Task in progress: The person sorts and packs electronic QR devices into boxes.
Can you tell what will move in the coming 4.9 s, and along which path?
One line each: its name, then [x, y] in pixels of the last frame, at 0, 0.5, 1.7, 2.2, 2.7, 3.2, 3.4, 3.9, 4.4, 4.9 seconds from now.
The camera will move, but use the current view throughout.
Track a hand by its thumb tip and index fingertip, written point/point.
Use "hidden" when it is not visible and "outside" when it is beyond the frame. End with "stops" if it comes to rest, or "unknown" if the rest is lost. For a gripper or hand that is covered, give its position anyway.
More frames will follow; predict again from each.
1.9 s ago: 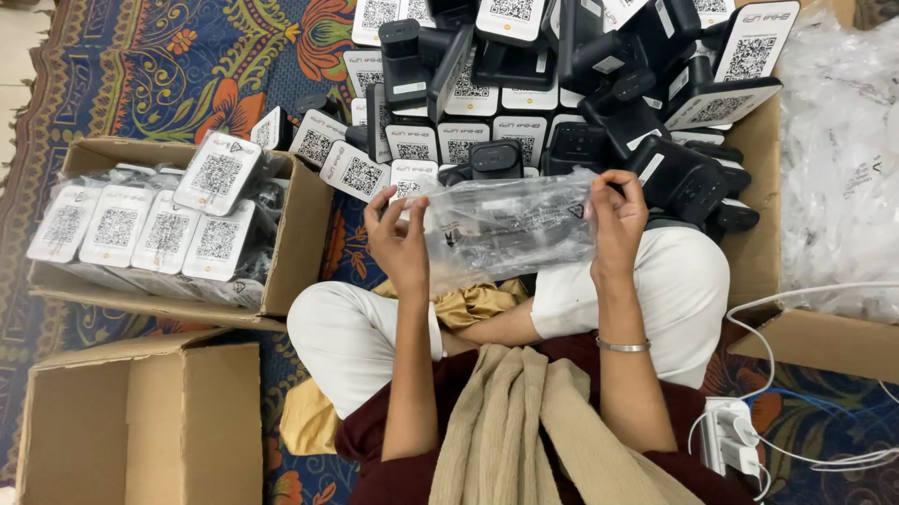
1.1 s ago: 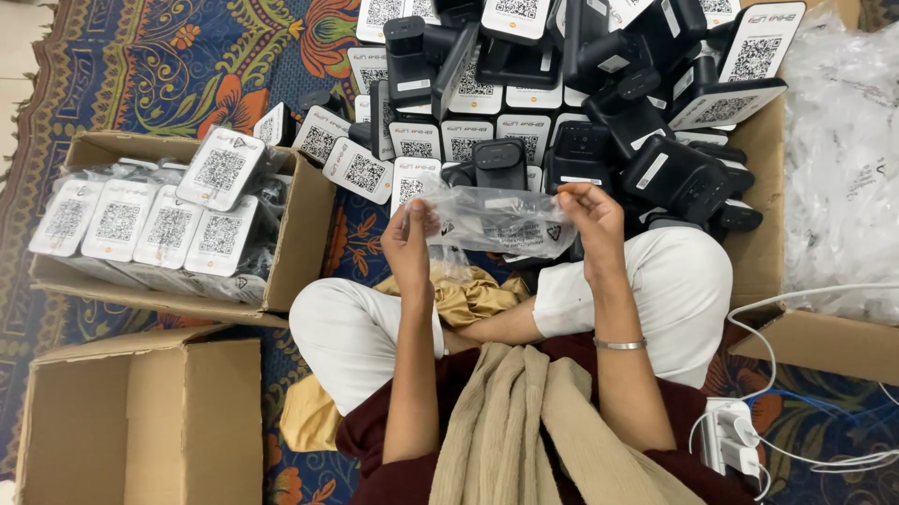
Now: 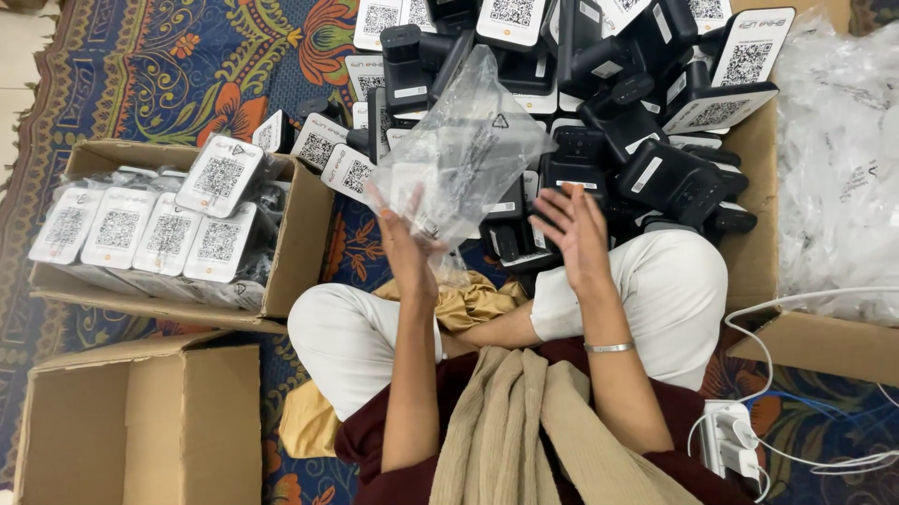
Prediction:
clear plastic bag: [461, 157] [512, 190] [474, 219] [472, 224] [461, 217] [491, 215] [503, 246] [471, 260] [462, 247] [466, 244]
black and white QR device: hidden hidden [569, 232] [515, 217] [482, 211] [484, 222] [496, 266] [468, 279] [463, 270] [469, 269]
left hand: [383, 209]/[369, 186] [461, 231]/[431, 192] [439, 226]/[451, 201] [448, 239]/[455, 188] [520, 262]/[542, 201] [532, 273]/[592, 209] [464, 231]/[497, 171] [435, 259]/[461, 218] [423, 212]/[426, 215] [432, 235]/[420, 218]
right hand: [581, 190]/[560, 184] [537, 199]/[526, 188] [631, 187]/[595, 186] [568, 203]/[551, 201] [527, 227]/[517, 219] [514, 219]/[520, 195] [502, 248]/[494, 231] [468, 249]/[471, 244] [507, 230]/[504, 226] [488, 234]/[505, 205]

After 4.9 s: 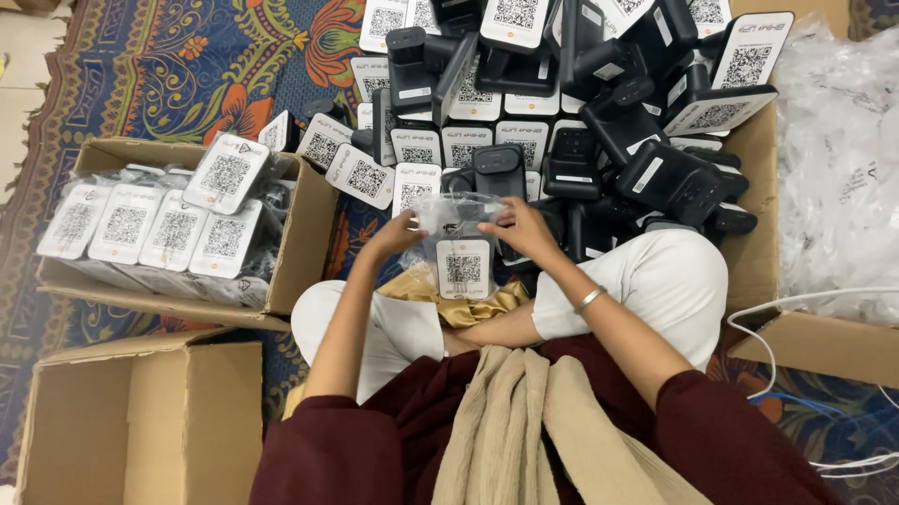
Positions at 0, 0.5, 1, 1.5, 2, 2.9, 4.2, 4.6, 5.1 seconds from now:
clear plastic bag: [461, 241] [461, 258] [465, 262] [459, 261] [269, 179] [206, 178] stops
black and white QR device: [464, 267] [462, 275] [468, 280] [462, 273] [266, 179] [205, 177] stops
clear plastic bag: [413, 260] [413, 260] [413, 260] [413, 260] [413, 260] [413, 260] [450, 244] [450, 239] [481, 233]
left hand: [428, 232]/[416, 215] [456, 239]/[452, 227] [471, 245]/[462, 221] [467, 262]/[462, 243] [230, 195]/[245, 193] [156, 186]/[174, 198] [441, 232]/[423, 237] [450, 229]/[434, 234] [446, 240]/[432, 231]
right hand: [482, 230]/[500, 202] [480, 236]/[472, 235] [465, 240]/[468, 234] [481, 218]/[479, 219] [297, 227]/[310, 156] [315, 279]/[279, 238] [479, 232]/[479, 218] [472, 232]/[497, 222] [544, 205]/[541, 204]

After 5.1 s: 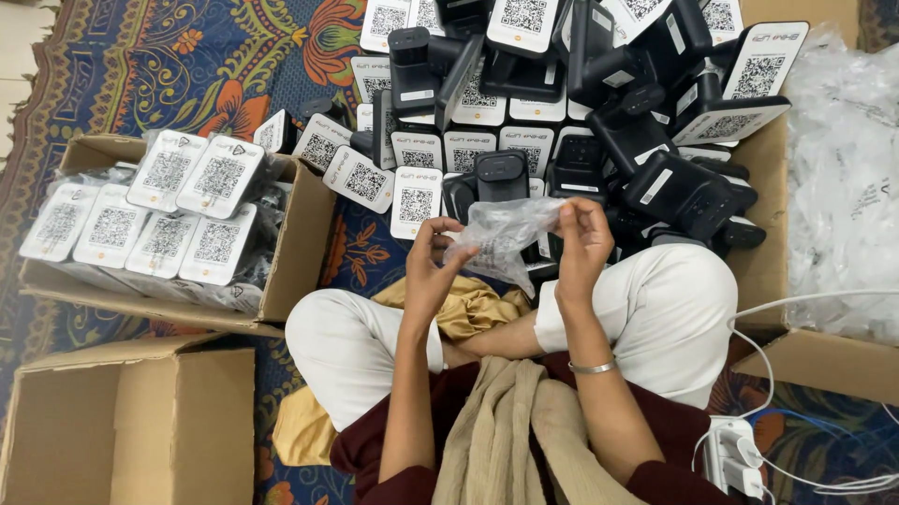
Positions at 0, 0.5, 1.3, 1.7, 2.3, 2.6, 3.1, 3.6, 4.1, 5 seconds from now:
clear plastic bag: [506, 236] [490, 254] [438, 209] [440, 210] [450, 211] [492, 224] [482, 226] [500, 217] [452, 175] [559, 140]
left hand: [468, 242]/[453, 232] [455, 224]/[460, 234] [379, 232]/[389, 225] [390, 235]/[399, 230] [379, 241]/[388, 232] [376, 220]/[365, 214] [394, 172]/[394, 179] [418, 197]/[419, 204] [420, 178]/[370, 154] [588, 174]/[613, 130]
right hand: [569, 207]/[566, 207] [527, 222]/[532, 204] [514, 219]/[503, 214] [530, 214]/[520, 208] [521, 228]/[513, 208] [551, 215]/[533, 192] [548, 218]/[523, 197] [570, 217]/[550, 180] [507, 176]/[490, 129] [670, 139]/[648, 132]

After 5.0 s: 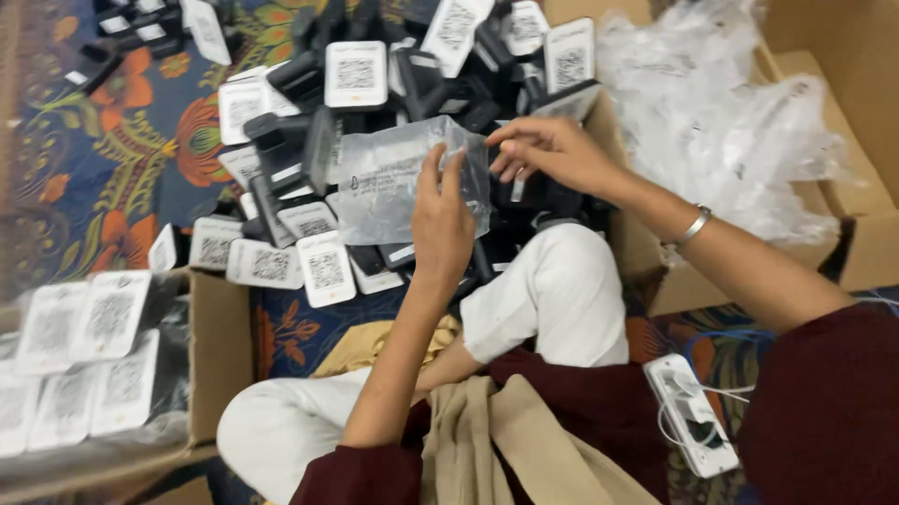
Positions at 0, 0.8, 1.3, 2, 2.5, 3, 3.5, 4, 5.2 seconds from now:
clear plastic bag: [405, 180] [570, 148] [439, 148] [392, 227] [357, 279] [327, 267] [342, 257] [328, 291] [369, 297]
black and white QR device: [554, 179] [554, 179] [535, 177] [472, 171] [398, 241] [461, 230] [423, 285] [409, 282] [378, 317]
left hand: [451, 198]/[455, 153] [571, 183]/[591, 146] [403, 182]/[400, 143] [378, 218]/[371, 205] [324, 257]/[350, 235] [333, 267]/[327, 248] [339, 289]/[349, 247] [350, 309]/[352, 255] [355, 310]/[327, 265]
right hand: [507, 146]/[490, 144] [703, 149]/[691, 148] [539, 207]/[534, 143] [494, 182]/[479, 168] [469, 250]/[437, 220] [505, 230]/[481, 228] [470, 239]/[441, 241] [445, 256]/[431, 258] [389, 302]/[388, 299]

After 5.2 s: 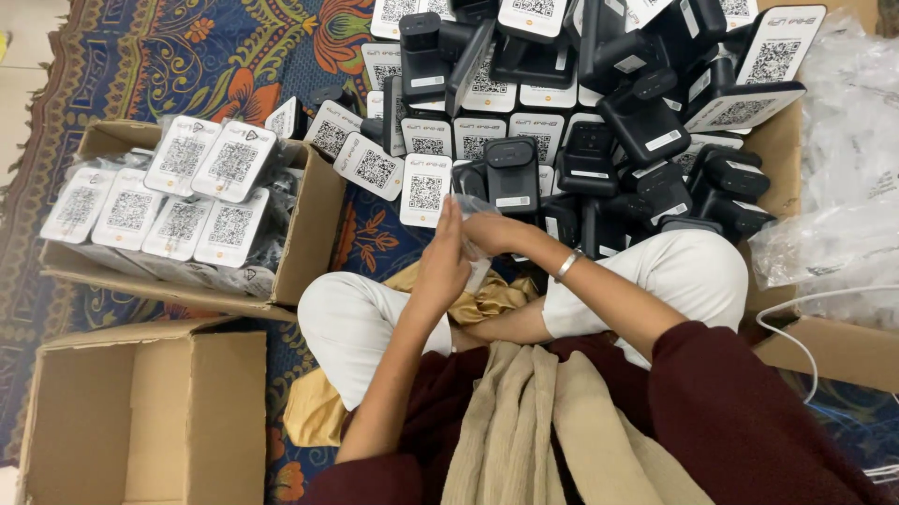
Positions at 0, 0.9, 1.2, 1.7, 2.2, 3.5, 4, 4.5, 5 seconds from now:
clear plastic bag: [471, 241] [471, 240] [466, 236] [465, 256] [473, 258] [208, 226] [105, 169] [127, 153] [128, 168]
black and white QR device: [471, 264] [464, 268] [461, 267] [461, 277] [473, 278] [207, 225] [106, 170] [131, 154] [131, 168]
left hand: [457, 248]/[452, 196] [416, 184]/[416, 178] [427, 217]/[426, 208] [460, 238]/[461, 226] [468, 240]/[460, 222] [209, 260]/[203, 252] [112, 198]/[117, 198] [137, 174]/[133, 188] [193, 191]/[162, 192]
right hand: [476, 255]/[475, 252] [540, 182]/[539, 176] [493, 232]/[520, 204] [490, 243]/[479, 233] [475, 235]/[478, 230] [259, 232]/[271, 170] [250, 282]/[215, 260] [246, 276]/[215, 257] [266, 282]/[229, 264]

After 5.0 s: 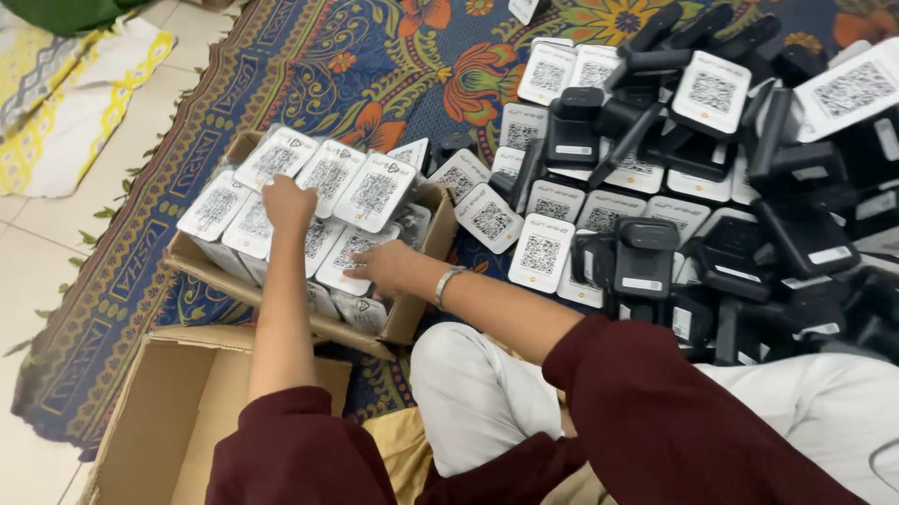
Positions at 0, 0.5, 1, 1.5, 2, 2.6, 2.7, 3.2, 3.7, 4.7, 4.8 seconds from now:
clear plastic bag: [277, 159] [323, 173] stops
black and white QR device: [275, 159] [319, 163] stops
clear plastic bag: outside outside outside outside outside [733, 341] [691, 320] [688, 266] [666, 286] [619, 298] [608, 292]
left hand: [316, 190]/[286, 184] [632, 184]/[628, 161] outside outside outside [607, 294]/[605, 291] [562, 280]/[575, 274] [610, 305]/[618, 287] [669, 376]/[628, 385] [540, 288]/[542, 286] [545, 287]/[543, 285]
right hand: [375, 295]/[343, 270] [663, 264]/[653, 237] outside outside outside [745, 272]/[739, 263] [757, 277]/[750, 267] [667, 298]/[671, 273] [682, 299]/[686, 271] [629, 280]/[663, 251] [610, 285]/[656, 238]

